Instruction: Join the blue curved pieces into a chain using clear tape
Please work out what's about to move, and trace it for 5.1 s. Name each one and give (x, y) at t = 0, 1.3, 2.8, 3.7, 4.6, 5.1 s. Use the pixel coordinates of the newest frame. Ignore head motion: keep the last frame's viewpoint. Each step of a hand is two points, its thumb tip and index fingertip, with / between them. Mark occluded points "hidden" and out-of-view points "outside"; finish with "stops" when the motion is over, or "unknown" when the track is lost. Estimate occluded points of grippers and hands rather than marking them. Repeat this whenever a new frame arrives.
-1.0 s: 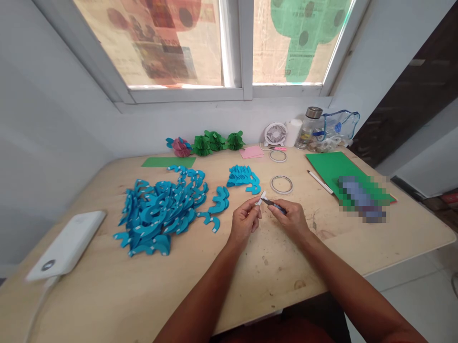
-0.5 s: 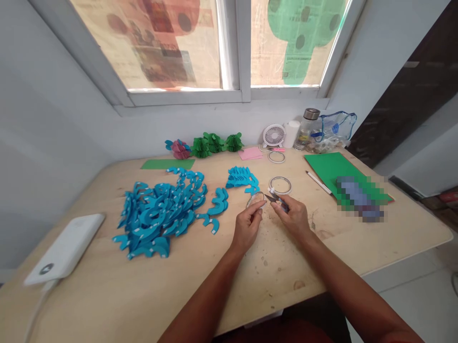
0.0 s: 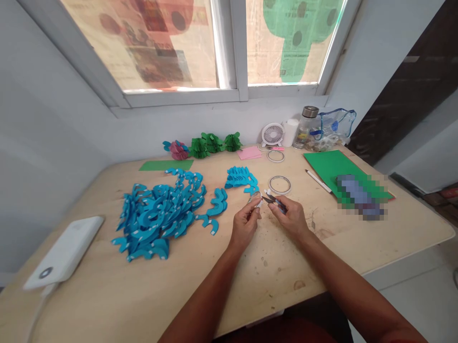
thread snips with blue handle: (276, 202) (272, 208) (275, 203) (280, 203) (298, 194) (287, 196)
thin roll of tape: hidden (261, 201) (259, 202) (256, 203) (269, 202) (270, 206)
right hand: (271, 206)/(270, 204) (265, 212)/(264, 211) (269, 207)/(268, 206) (270, 206)/(270, 204) (292, 196)/(287, 194) (282, 203)/(276, 201)

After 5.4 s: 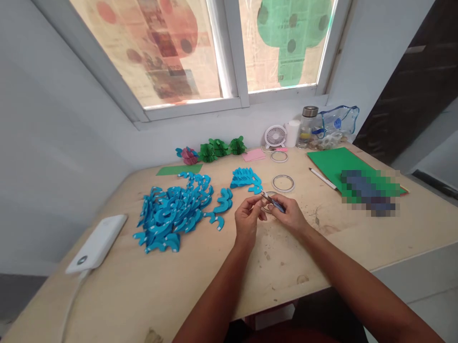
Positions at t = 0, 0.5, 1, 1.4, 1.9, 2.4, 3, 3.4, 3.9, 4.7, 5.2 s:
thread snips with blue handle: (275, 203) (271, 208) (270, 209) (271, 207) (267, 210) (267, 213) stops
left hand: (263, 202)/(262, 198) (260, 204)/(258, 203) (258, 207)/(257, 206) (258, 207)/(256, 208) (252, 204)/(254, 201) (257, 206)/(258, 208) stops
right hand: (269, 207)/(265, 206) (269, 213)/(263, 210) stops

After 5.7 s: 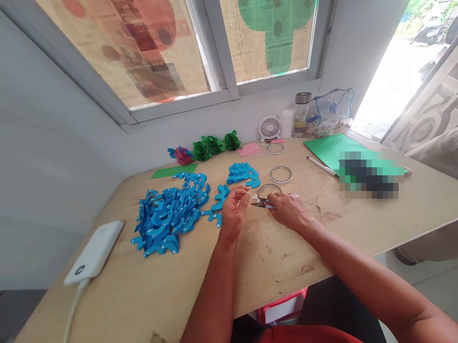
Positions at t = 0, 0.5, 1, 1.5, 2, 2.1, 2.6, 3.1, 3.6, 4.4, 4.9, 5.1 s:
thread snips with blue handle: (265, 205) (264, 205) (264, 207) (264, 206) (264, 207) (264, 207) (263, 210) (279, 188) (290, 182) (296, 188) stops
left hand: (249, 196)/(248, 195) (245, 194)/(242, 190) (250, 199)/(242, 189) (248, 199)/(240, 189) (242, 196)/(231, 188) (245, 197)/(232, 185) (249, 200)/(234, 183) (242, 196)/(230, 186) (249, 196)/(238, 184) (256, 205)/(248, 184) (229, 201)/(218, 184) (225, 201)/(216, 182)
right hand: (270, 205)/(270, 205) (269, 204)/(269, 204) (268, 205)/(268, 205) (268, 206)/(268, 205) (268, 206)/(269, 206) (268, 206)/(269, 206) (266, 210)/(268, 210) (282, 194)/(282, 188) (289, 185)/(289, 181) (263, 203)/(266, 204) stops

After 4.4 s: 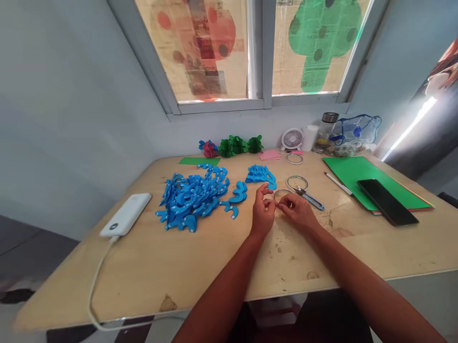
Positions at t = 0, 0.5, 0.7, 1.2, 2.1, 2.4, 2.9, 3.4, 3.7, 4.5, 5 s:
blue curved paper piece: hidden hidden hidden hidden (231, 192) (234, 193) (238, 190) (264, 194) (262, 194) (252, 204) (254, 202)
left hand: (273, 205)/(269, 185) (248, 197)/(242, 179) (243, 197)/(240, 178) (240, 201)/(238, 183) (237, 198)/(229, 181) (235, 199)/(229, 181) (243, 194)/(233, 179) (266, 203)/(264, 184) (259, 197)/(248, 181) (249, 195)/(237, 182) (251, 199)/(247, 182)
right hand: (279, 205)/(281, 207) (281, 203)/(282, 207) (281, 204)/(280, 206) (283, 205)/(280, 206) (266, 194)/(264, 196) (258, 201)/(256, 199) (262, 196)/(261, 192) (270, 191)/(277, 180) (268, 193)/(275, 179) (259, 200)/(262, 186) (259, 199)/(257, 197)

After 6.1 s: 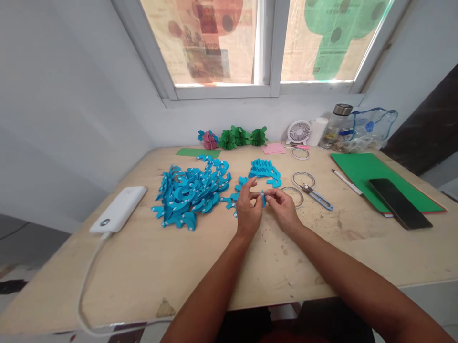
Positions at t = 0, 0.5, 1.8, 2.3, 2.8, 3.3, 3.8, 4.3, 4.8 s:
blue curved paper piece: (263, 200) (261, 200) (270, 199) (276, 204) (272, 202) (259, 200) (263, 202) stops
left hand: (259, 197)/(257, 180) (257, 197)/(255, 179) (267, 200)/(258, 178) (274, 205)/(269, 180) (269, 202)/(264, 180) (257, 194)/(248, 180) (260, 193)/(249, 180) (262, 196)/(265, 200) (261, 194)/(264, 196)
right hand: (266, 197)/(264, 196) (268, 201)/(261, 195) (274, 191)/(271, 193) (277, 189)/(275, 190) (280, 186)/(280, 190) (267, 197)/(263, 200) (271, 192)/(268, 195) (273, 192)/(269, 195) (268, 196)/(267, 198)

